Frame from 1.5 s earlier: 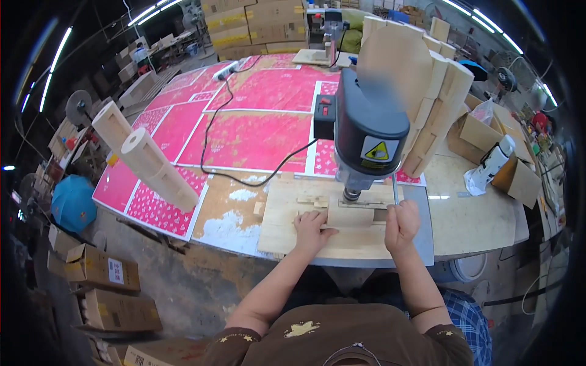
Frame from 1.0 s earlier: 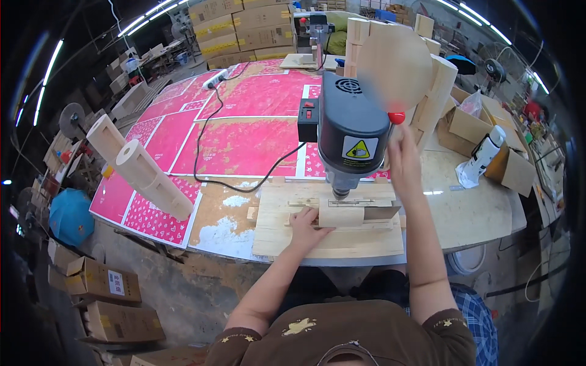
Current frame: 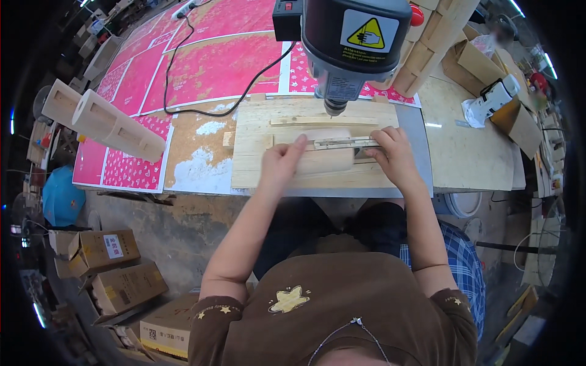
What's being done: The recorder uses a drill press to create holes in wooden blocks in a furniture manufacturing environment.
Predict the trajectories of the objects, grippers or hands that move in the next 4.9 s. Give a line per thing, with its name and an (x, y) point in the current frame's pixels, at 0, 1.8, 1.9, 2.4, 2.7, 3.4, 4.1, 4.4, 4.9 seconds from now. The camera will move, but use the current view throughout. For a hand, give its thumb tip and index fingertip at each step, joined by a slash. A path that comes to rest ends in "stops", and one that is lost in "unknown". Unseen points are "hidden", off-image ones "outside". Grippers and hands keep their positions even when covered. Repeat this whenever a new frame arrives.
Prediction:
slotted wooden cylinder block: (324, 152) (314, 136) (313, 135) (336, 134) (337, 135) (337, 134) (263, 155) (282, 165) (139, 132)
wooden sliding jig with metal plate: (353, 154) (348, 139) (347, 139) (370, 137) (369, 137) (369, 137) (343, 154) (335, 161) (338, 161)
drill press feed lever with red knob: (415, 17) (388, 122) (389, 123) (413, 17) (390, 120) (416, 9) (415, 18) stops
left hand: (303, 141)/(299, 154) (298, 159)/(291, 135) (298, 159)/(291, 135) (318, 156)/(311, 131) (318, 157)/(311, 130) (322, 154)/(316, 137) (249, 156)/(247, 159) (262, 154)/(264, 167) (140, 133)/(117, 126)
right hand: (371, 153)/(374, 137) (374, 131)/(375, 126) (375, 132)/(375, 127) (412, 2)/(408, 14) (382, 127)/(379, 125) outside/(400, 8) (375, 150)/(376, 135) (365, 156)/(365, 140) (375, 157)/(378, 139)

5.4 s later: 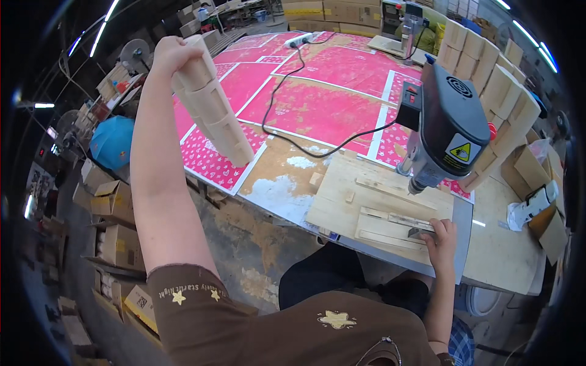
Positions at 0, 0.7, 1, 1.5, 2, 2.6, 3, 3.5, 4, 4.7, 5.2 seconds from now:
slotted wooden cylinder block: (525, 110) (525, 110) (525, 110) (518, 108) (552, 167) (372, 208) (352, 213) (392, 222) (387, 201) stops
wooden sliding jig with metal plate: (396, 230) (409, 232) (424, 237) (424, 237) (424, 237) (424, 237) (405, 231) (417, 235) (412, 214) stops
drill press feed lever with red knob: (491, 133) (491, 133) (491, 133) (491, 133) (491, 133) (491, 133) (491, 133) (491, 133) (492, 137) (494, 142) (450, 205)
left hand: (198, 53)/(187, 53) (285, 115)/(282, 89) (324, 206)/(320, 200) (330, 228)/(324, 226) (388, 239)/(379, 196) (372, 222)/(346, 179) (351, 203)/(335, 187) (389, 220)/(377, 199) (370, 221)/(369, 194) (367, 213)/(370, 200) (364, 213)/(367, 201)
right hand: (424, 236)/(432, 222) (428, 239)/(437, 223) (533, 121)/(545, 113) (519, 106)/(529, 96) unknown

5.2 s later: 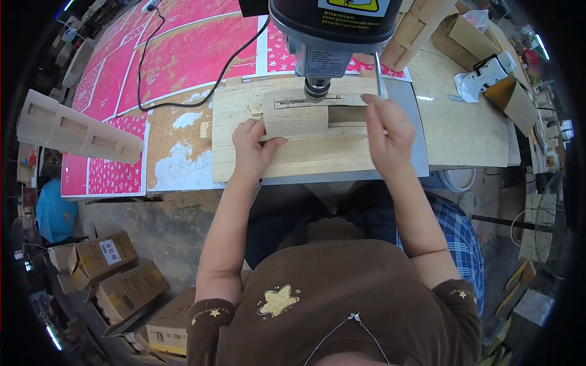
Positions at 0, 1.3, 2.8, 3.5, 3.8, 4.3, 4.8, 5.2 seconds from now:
slotted wooden cylinder block: (296, 113) (320, 112) (312, 142) (298, 114) (297, 112) (296, 113) (298, 112) (326, 108)
wooden sliding jig with metal plate: (334, 117) (356, 116) (349, 144) (336, 116) (336, 116) (334, 116) (335, 116) (363, 115)
drill press feed lever with red knob: (380, 94) (379, 97) outside outside outside (396, 82) (399, 80) outside
left hand: (278, 140)/(275, 126) (302, 138)/(292, 116) (298, 142)/(288, 149) (287, 145)/(276, 116) (284, 143)/(275, 116) (282, 140)/(275, 123) (283, 142)/(275, 121) (310, 136)/(299, 113)
right hand: (369, 106)/(366, 100) (370, 104)/(369, 104) (355, 140)/(361, 125) (351, 106)/(354, 85) outside (397, 93)/(393, 91) (398, 91)/(398, 96) outside

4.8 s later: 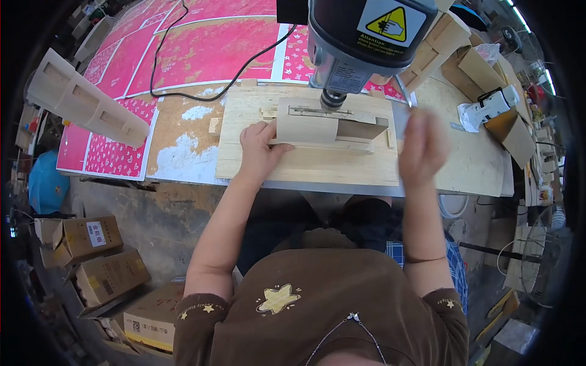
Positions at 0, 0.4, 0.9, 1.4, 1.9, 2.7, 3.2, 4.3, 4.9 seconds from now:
slotted wooden cylinder block: (307, 121) (335, 121) (330, 122) (329, 123) (299, 131) (268, 174) (322, 141) (309, 122) (308, 119)
wooden sliding jig with metal plate: (342, 129) (369, 131) (364, 131) (364, 132) (345, 139) (329, 172) (355, 147) (346, 130) (343, 128)
drill press feed lever with red knob: (408, 102) (439, 18) (391, 113) (429, 17) (432, 14) (432, 14) (432, 14) (436, 75) (403, 107)
left hand: (289, 148)/(284, 126) (315, 146)/(308, 122) (309, 148)/(305, 119) (310, 147)/(304, 125) (281, 152)/(275, 134) (250, 160)/(243, 176) (297, 145)/(286, 140) (290, 148)/(284, 122) (290, 147)/(284, 125)
right hand: (407, 112)/(407, 117) outside/(424, 4) (379, 124)/(376, 122) outside/(423, 6) (366, 139)/(373, 125) (357, 167)/(359, 151) (362, 147)/(364, 130) (436, 56)/(434, 65) (396, 120)/(394, 121)

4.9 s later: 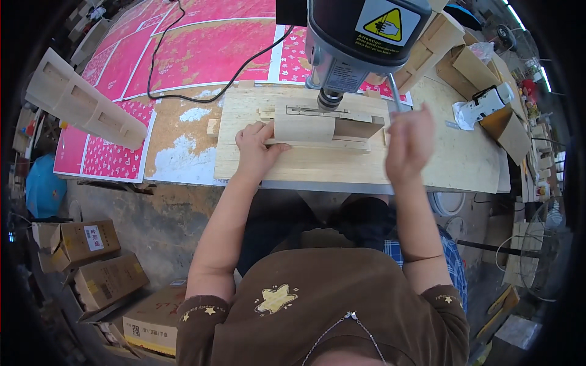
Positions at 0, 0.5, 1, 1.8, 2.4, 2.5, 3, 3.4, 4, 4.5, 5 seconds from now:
slotted wooden cylinder block: (305, 120) (326, 122) (329, 121) (328, 123) (224, 148) (211, 156) (115, 175) (114, 150) (109, 155) stops
wooden sliding jig with metal plate: (340, 128) (360, 131) (362, 129) (363, 131) (328, 160) (324, 161) (331, 158) (332, 157) (329, 155) (331, 155) (335, 156)
drill press feed lever with red knob: (398, 105) (424, 39) (387, 108) (426, 16) stops
stack of wooden cylinder blocks: (105, 120) (105, 120) (105, 120) (105, 120) (105, 120) (105, 120) (105, 120) (105, 120) (93, 105) (99, 91) (100, 88)
left hand: (287, 148)/(281, 126) (305, 149)/(299, 123) (307, 148)/(302, 123) (316, 146)/(303, 125) (203, 142)/(209, 142) (189, 150)/(195, 151) (119, 171)/(108, 172) (117, 148)/(104, 148) (147, 124)/(121, 142) (144, 113)/(123, 128) (139, 104)/(119, 121)
right hand: (392, 119)/(390, 119) (427, 11)/(423, 18) (375, 121)/(369, 118) (376, 111)/(379, 91) (370, 159)/(370, 145) (364, 160)/(363, 147) (375, 157)/(375, 146) (378, 159)/(377, 147) (376, 159)/(377, 148) (378, 162)/(380, 149) (383, 165)/(385, 153)

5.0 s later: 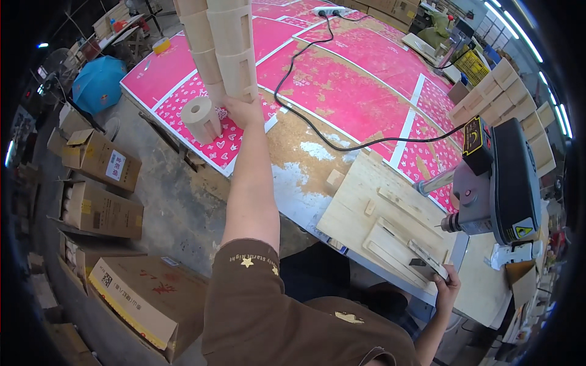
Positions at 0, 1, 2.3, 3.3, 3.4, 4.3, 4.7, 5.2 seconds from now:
slotted wooden cylinder block: (201, 120) (193, 106) (228, 115) stops
slotted wooden cylinder block: hidden hidden (521, 191) (406, 254) (384, 236) (415, 256) (411, 223) (412, 223)
wooden sliding jig with metal plate: (407, 254) (406, 256) (415, 255) (415, 255) (412, 253) (417, 259) (418, 233) (416, 233)
left hand: (259, 95)/(229, 95) (207, 104)/(178, 103) (353, 261)/(353, 237) (395, 238)/(377, 199) (372, 216)/(355, 187) (394, 246)/(381, 218) (379, 233)/(386, 201) (377, 231)/(385, 208)
right hand: (434, 277)/(439, 268) (432, 278)/(439, 270) (515, 185)/(528, 181) (435, 277)/(460, 260) (435, 269)/(453, 257) (425, 262)/(440, 253) (426, 237)/(441, 227) (534, 188)/(525, 180)

